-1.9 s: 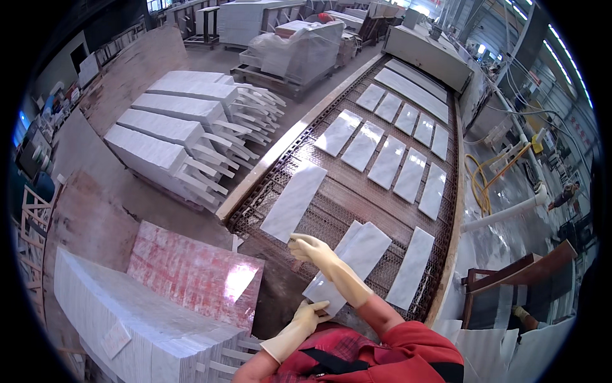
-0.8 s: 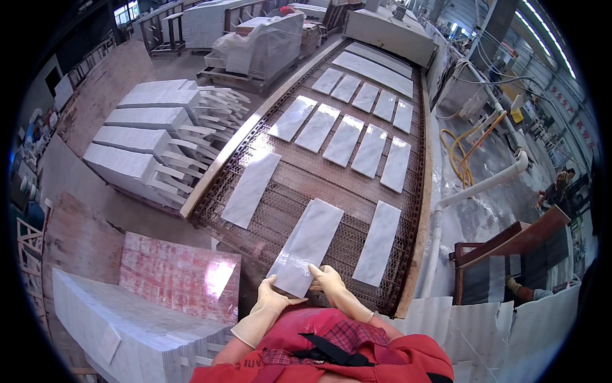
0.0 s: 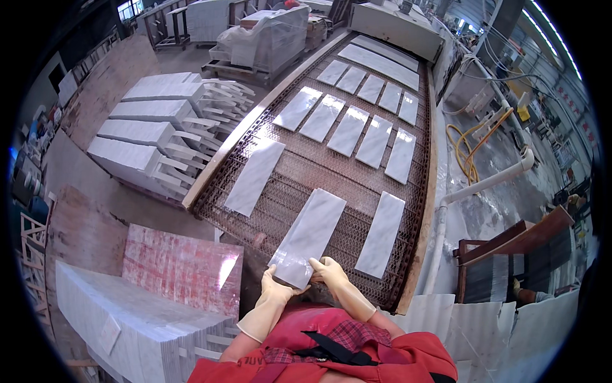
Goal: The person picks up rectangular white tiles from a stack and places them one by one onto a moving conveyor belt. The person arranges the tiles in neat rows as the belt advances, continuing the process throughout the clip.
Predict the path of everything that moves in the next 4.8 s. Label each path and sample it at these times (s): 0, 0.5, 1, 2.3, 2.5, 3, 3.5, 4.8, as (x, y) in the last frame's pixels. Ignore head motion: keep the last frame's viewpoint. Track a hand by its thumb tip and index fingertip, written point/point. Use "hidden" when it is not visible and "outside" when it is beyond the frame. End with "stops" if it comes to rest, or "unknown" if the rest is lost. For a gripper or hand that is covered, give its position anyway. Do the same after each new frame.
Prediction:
stack of white marble tiles: (307, 238) (294, 242) (297, 246) (320, 218) (320, 218) (320, 218) (320, 218) (297, 247)
white marble tile: (254, 176) (254, 176) (254, 176) (259, 170) (257, 169) (259, 169) (262, 161) (259, 163)
white marble tile: (310, 239) (324, 240) (335, 238) (294, 188) (286, 183) (290, 186) (287, 178) (287, 178)
left hand: (275, 265)/(289, 259) (289, 275)/(289, 268) (295, 280)/(286, 266) (258, 212)/(250, 186) (257, 210)/(251, 186) (258, 209)/(252, 186) (257, 203)/(251, 182) (259, 272)/(276, 282)
right hand: (311, 259)/(313, 264) (327, 256)/(323, 258) (342, 251)/(337, 253) (296, 199)/(297, 204) (285, 191)/(286, 197) (288, 198)/(290, 203) (287, 202)/(296, 190) (314, 205)/(324, 205)

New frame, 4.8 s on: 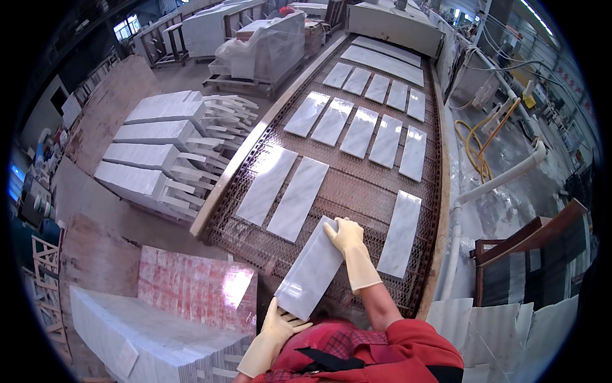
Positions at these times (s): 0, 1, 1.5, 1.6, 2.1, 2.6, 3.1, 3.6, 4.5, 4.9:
stack of white marble tiles: (311, 269) (312, 272) (309, 277) (310, 278) (303, 286) (301, 281) (303, 283) (304, 282) (295, 287) (296, 291)
white marble tile: hidden hidden (315, 273) (315, 275) (313, 283) (317, 283) (315, 283) (312, 280) (329, 286) (330, 285)
left hand: (274, 296)/(292, 303) (270, 295)/(289, 289) (281, 297)/(298, 289) (283, 300)/(298, 291) (285, 313)/(293, 304) (287, 310)/(297, 304) (288, 314)/(301, 304) (278, 308)/(300, 301) (288, 312)/(289, 304) (290, 317)/(287, 306)
right hand: (326, 224)/(338, 222) (343, 281)/(345, 279) (317, 291)/(323, 300) (315, 297)/(319, 307) (307, 311)/(311, 326) (316, 312)/(318, 320) (312, 309)/(320, 313) (310, 308)/(322, 310) (337, 304)/(332, 307) (342, 302)/(339, 306)

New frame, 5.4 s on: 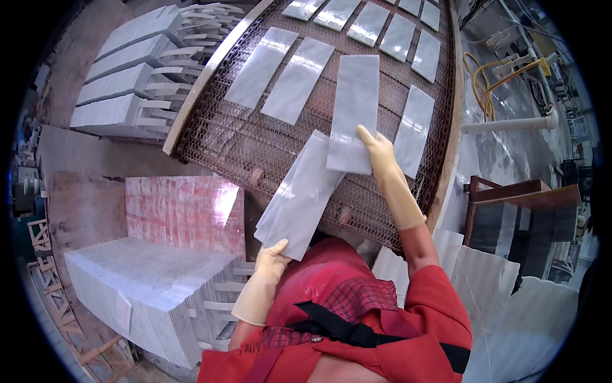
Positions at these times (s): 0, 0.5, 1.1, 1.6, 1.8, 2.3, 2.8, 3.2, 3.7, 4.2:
stack of white marble tiles: (301, 196) (304, 201) (303, 203) (301, 201) (284, 207) (300, 205) (310, 197) (312, 197) (311, 196) (314, 192)
white marble tile: (354, 113) (341, 94) stops
white marble tile: hidden hidden hidden (305, 207) (312, 211) (342, 212) (385, 107) stops
white marble tile: (413, 130) (413, 130) (413, 130) (413, 130) (413, 130) (413, 130) (413, 130) (413, 130) (416, 114) (417, 115)
left hand: (286, 243)/(278, 226) (287, 249)/(283, 232) (286, 249)/(284, 235) (266, 233)/(281, 228) (279, 237)/(284, 231) (287, 239)/(279, 227) (285, 241)/(278, 229) (285, 242)/(280, 230) (283, 238)/(285, 231) (285, 235)/(285, 227)
right hand: (359, 129)/(354, 133) (341, 103)/(340, 111) (354, 159)/(352, 159) (298, 238)/(295, 241) (312, 233)/(307, 235) (354, 217)/(341, 225) (385, 118)/(383, 131) (392, 128)/(404, 122) (394, 123)/(418, 117) (397, 127)/(419, 122)

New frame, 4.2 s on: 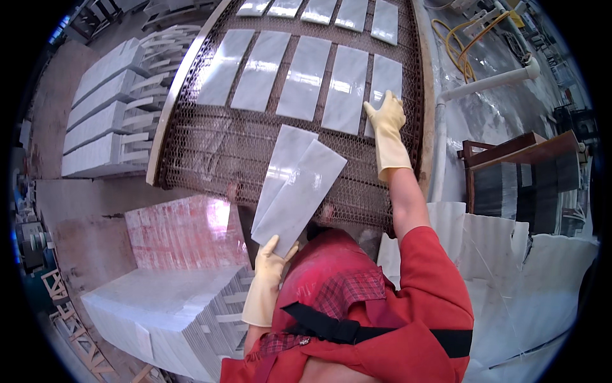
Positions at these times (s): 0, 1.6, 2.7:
stack of white marble tiles: (295, 190) (288, 185) (273, 206)
white marble tile: (384, 90) (377, 102) (377, 102)
white marble tile: (300, 198) (296, 193) (313, 221)
left hand: (275, 238)/(275, 229) (266, 230)/(276, 209) (264, 235)/(271, 224)
right hand: (367, 107)/(389, 97) (350, 172)/(347, 173) (319, 239)/(305, 238)

